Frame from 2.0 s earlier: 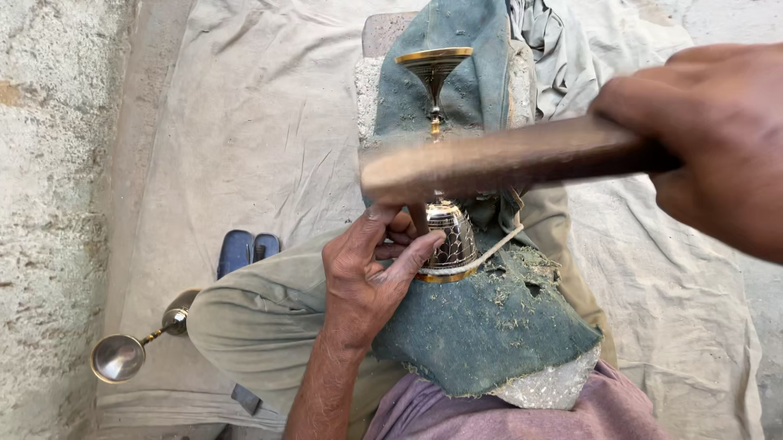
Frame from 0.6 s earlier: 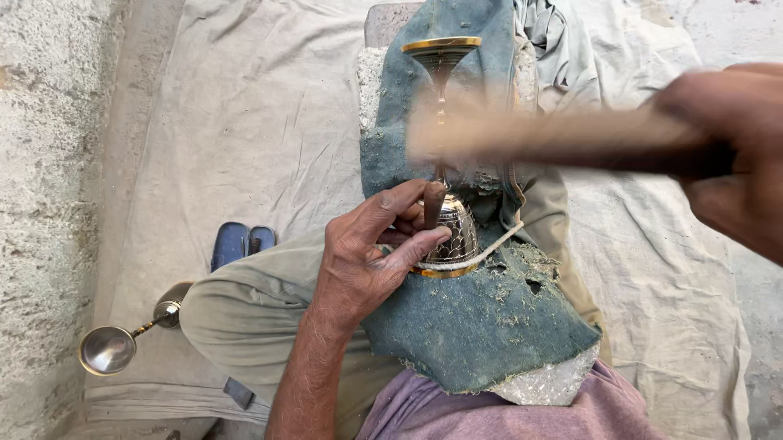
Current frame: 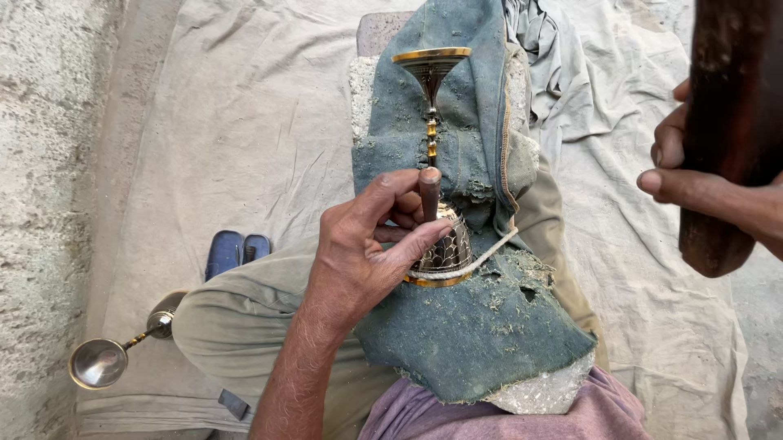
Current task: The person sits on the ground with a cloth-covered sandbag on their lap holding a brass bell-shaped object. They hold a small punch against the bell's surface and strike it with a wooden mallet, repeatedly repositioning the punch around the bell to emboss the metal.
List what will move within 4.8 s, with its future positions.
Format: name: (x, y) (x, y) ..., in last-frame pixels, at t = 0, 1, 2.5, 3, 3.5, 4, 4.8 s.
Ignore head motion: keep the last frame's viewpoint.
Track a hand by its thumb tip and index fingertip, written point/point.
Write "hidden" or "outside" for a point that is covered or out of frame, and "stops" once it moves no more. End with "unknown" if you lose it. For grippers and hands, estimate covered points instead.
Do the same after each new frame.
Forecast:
wooden mallet stick: (732, 128) (607, 171) (650, 182) (595, 192) (602, 181) (764, 71) (751, 59)
small metal punch: (429, 196) (449, 200) (475, 217) (463, 208) (462, 199) (466, 192) (465, 191)
left hand: (446, 230)/(432, 172) (453, 236)/(448, 173) (467, 251)/(476, 190) (460, 245)/(466, 184) (462, 238)/(463, 174) (461, 231)/(458, 170) (459, 232)/(459, 168)
right hand: (649, 185)/(685, 110) (659, 214)/(616, 144) (652, 238)/(659, 208) (642, 239)/(652, 199) (650, 222)/(659, 194) (645, 200)/(665, 177) (637, 184)/(647, 159)

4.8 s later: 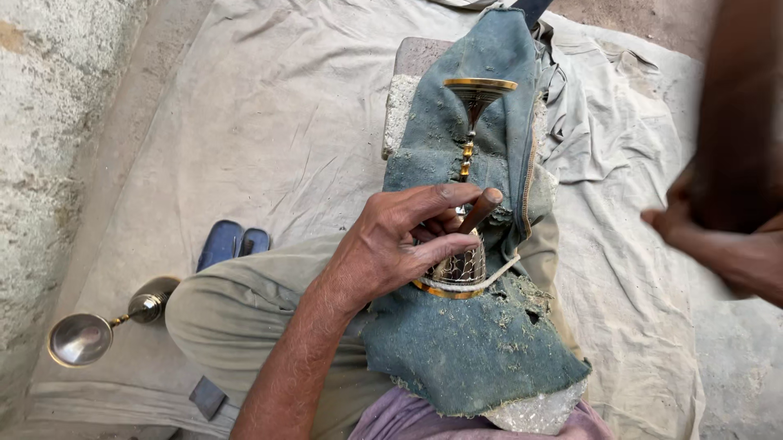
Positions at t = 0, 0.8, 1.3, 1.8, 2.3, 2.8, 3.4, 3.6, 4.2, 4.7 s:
wooden mallet stick: (740, 134) (747, 134) (695, 136) (756, 147) (697, 140) (645, 154) (558, 69) (662, 38) (513, 209) (467, 207)
small metal punch: (478, 213) (476, 210) (475, 211) (472, 214) (480, 222) (429, 206) (402, 228) (407, 215) (399, 231) (407, 249)
engraved bell-shaped brass goblet: (464, 219) (464, 219) (464, 219) (464, 219) (464, 219) (464, 219) (464, 219) (464, 219) (464, 219) (472, 238)
left hand: (467, 251)/(476, 190) (468, 246)/(472, 187) (469, 244)/(471, 186) (470, 251)/(476, 190) (473, 254)/(482, 203) (449, 233)/(436, 177) (434, 242)/(408, 226) (435, 234)/(405, 209) (400, 252)/(398, 208) (400, 276)/(401, 236)
right hand: (631, 230)/(642, 208) (648, 235)/(662, 216) (655, 227)/(674, 206) (641, 198)/(663, 187) (655, 227)/(680, 206) (642, 240)/(665, 217) (609, 160)/(587, 114) (560, 102)/(549, 84) (540, 291)/(515, 237) (493, 293)/(460, 244)

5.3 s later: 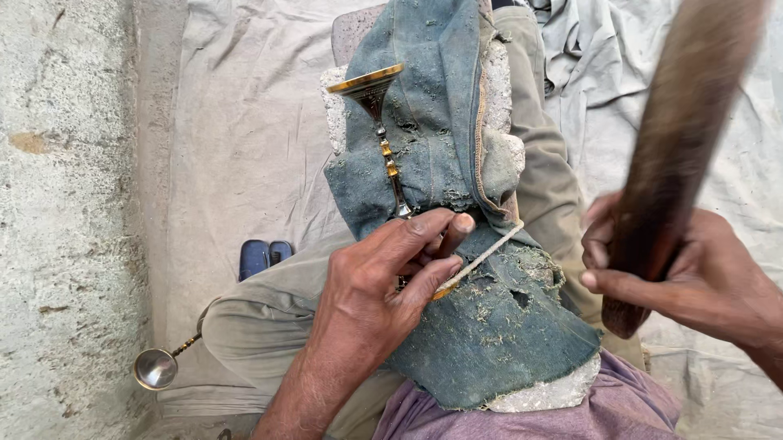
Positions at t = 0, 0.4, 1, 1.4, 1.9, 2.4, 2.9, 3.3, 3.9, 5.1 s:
wooden mallet stick: (673, 165) (594, 209) (618, 195) (586, 218) (638, 214) (703, 209) (682, 227) (713, 235) (592, 255) (600, 264)
small metal punch: (453, 237) (475, 233) (470, 226) (473, 228) (483, 231) (488, 236) (491, 239) (496, 240) (493, 245) (497, 254)
left hand: (456, 267)/(452, 214) (460, 263)/(466, 213) (463, 260)/(467, 206) (462, 262)/(474, 209) (464, 272)/(487, 213) (468, 267)/(491, 214) (468, 271)/(495, 219) (467, 273)/(499, 216) (467, 274)/(506, 222) (469, 278)/(521, 245)
right hand: (589, 280)/(596, 221) (624, 259)/(622, 222) (635, 255)/(634, 220) (617, 258)/(624, 235) (623, 258)/(635, 238) (614, 261)/(628, 239) (606, 267)/(618, 249) (614, 267)/(630, 248) (613, 270)/(624, 254) (597, 280)/(613, 263)

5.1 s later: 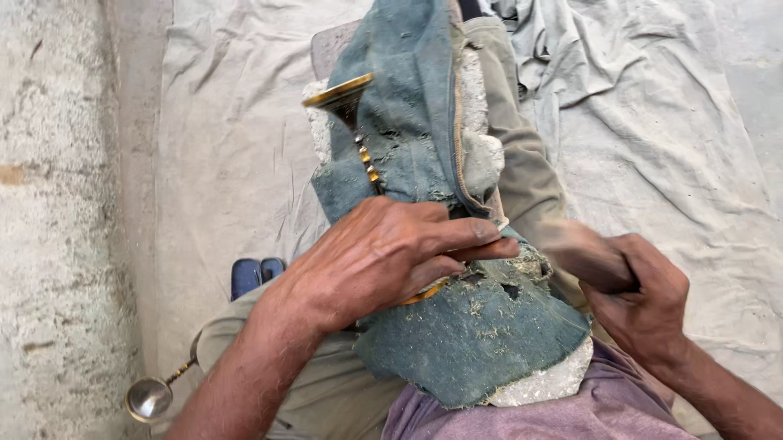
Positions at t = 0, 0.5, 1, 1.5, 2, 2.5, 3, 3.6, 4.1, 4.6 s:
wooden mallet stick: (587, 257) (582, 168) (472, 194) (407, 217) (433, 204) (412, 201) (390, 188) (398, 199) (393, 182) (431, 183)
small metal punch: (487, 251) (371, 253) (354, 268) (361, 276) (362, 265) (361, 253) (359, 249) (362, 251) (359, 245) (362, 255)
left hand: (461, 277)/(509, 240) (397, 262)/(366, 230) (389, 264)/(350, 255) (388, 258)/(348, 246) (388, 249)/(360, 243) (389, 247)/(358, 238) (389, 245)/(349, 230) (390, 243)/(367, 237) (392, 240)/(352, 220) (389, 247)/(348, 231)
right hand: (586, 273)/(599, 254) (577, 254)/(598, 236) (604, 180)/(556, 116) (577, 187)/(515, 119) (527, 189)/(509, 147) (510, 182)/(492, 141) (510, 175)/(481, 131) (498, 168)/(476, 141) (492, 148)/(481, 121) (522, 156)/(491, 119)

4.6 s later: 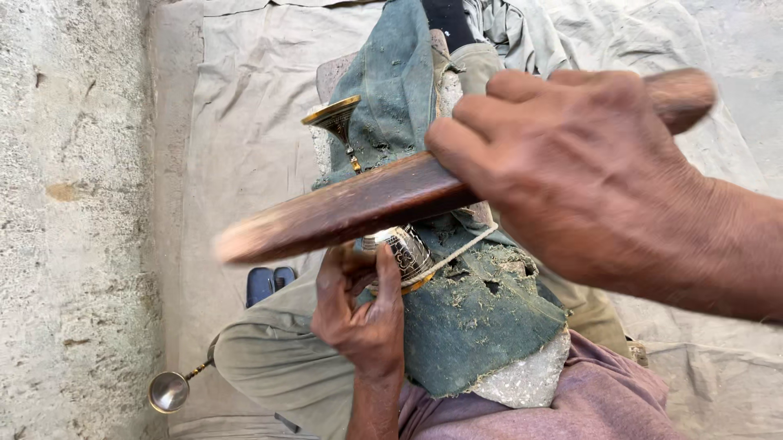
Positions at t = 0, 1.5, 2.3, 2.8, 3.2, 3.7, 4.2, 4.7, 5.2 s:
wooden mallet stick: (416, 189) (626, 139) (649, 176) (576, 197) (514, 226) (495, 217) (495, 217) (517, 229) (645, 175)
small metal punch: (360, 258) (410, 225) (430, 224) (375, 227) (347, 254) (368, 271) (420, 298) (357, 256) (411, 234)
engraved bell-shaped brass goblet: (398, 240) (398, 240) (398, 240) (398, 240) (398, 240) (392, 243) (387, 240) (376, 212) (376, 212)
left hand: (385, 250)/(347, 236) (415, 253)/(403, 202) (432, 257)/(427, 205) (389, 250)/(375, 202) (357, 276)/(343, 239) (379, 284)/(361, 254) (401, 305)/(405, 279) (380, 278)/(359, 243) (424, 264)/(407, 209)
right hand: (494, 162)/(464, 131) (552, 209)/(559, 172) (573, 209)/(594, 192) (571, 267)/(586, 238) (535, 278)/(531, 263) (431, 250)/(427, 236) (427, 257)/(411, 230) (551, 288)/(530, 234) (611, 274)/(618, 224)

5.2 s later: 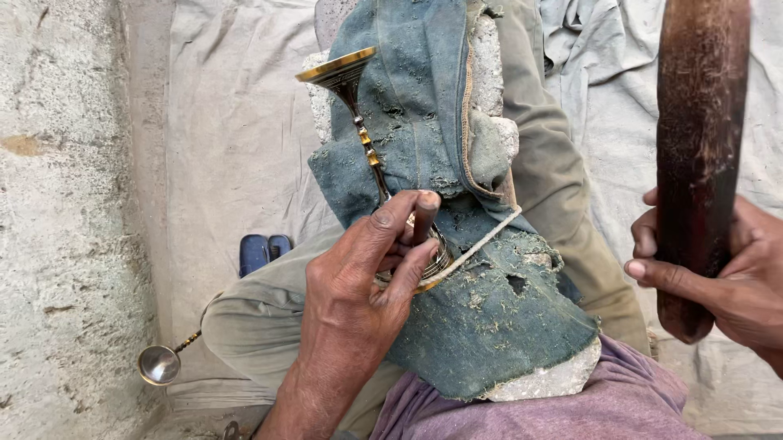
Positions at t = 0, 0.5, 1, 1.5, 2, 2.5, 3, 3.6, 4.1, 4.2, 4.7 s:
wooden mallet stick: (700, 159) (575, 189) (643, 117) (622, 167) (583, 203) (636, 189) (722, 160) (600, 232) (746, 192) (599, 231) (677, 222)
small metal punch: (423, 218) (439, 217) (437, 209) (442, 209) (448, 214) (456, 217) (464, 219) (468, 226) (474, 225) stops
left hand: (435, 250)/(420, 189) (441, 242)/(434, 188) (442, 245)/(430, 186) (442, 246)/(433, 182) (445, 249)/(444, 187) (448, 255)/(459, 193) (449, 256)/(465, 193) (451, 257)/(469, 198) (455, 260)/(479, 202) stops
right hand: (633, 262)/(649, 207) (606, 251)/(608, 192) (626, 221)/(638, 178) (630, 237)/(632, 198) (621, 256)/(631, 209) (623, 261)/(646, 224) (625, 244)/(646, 221) (626, 273)/(649, 246) (664, 255)/(651, 247) (619, 282)/(641, 257) (621, 283)/(640, 260)

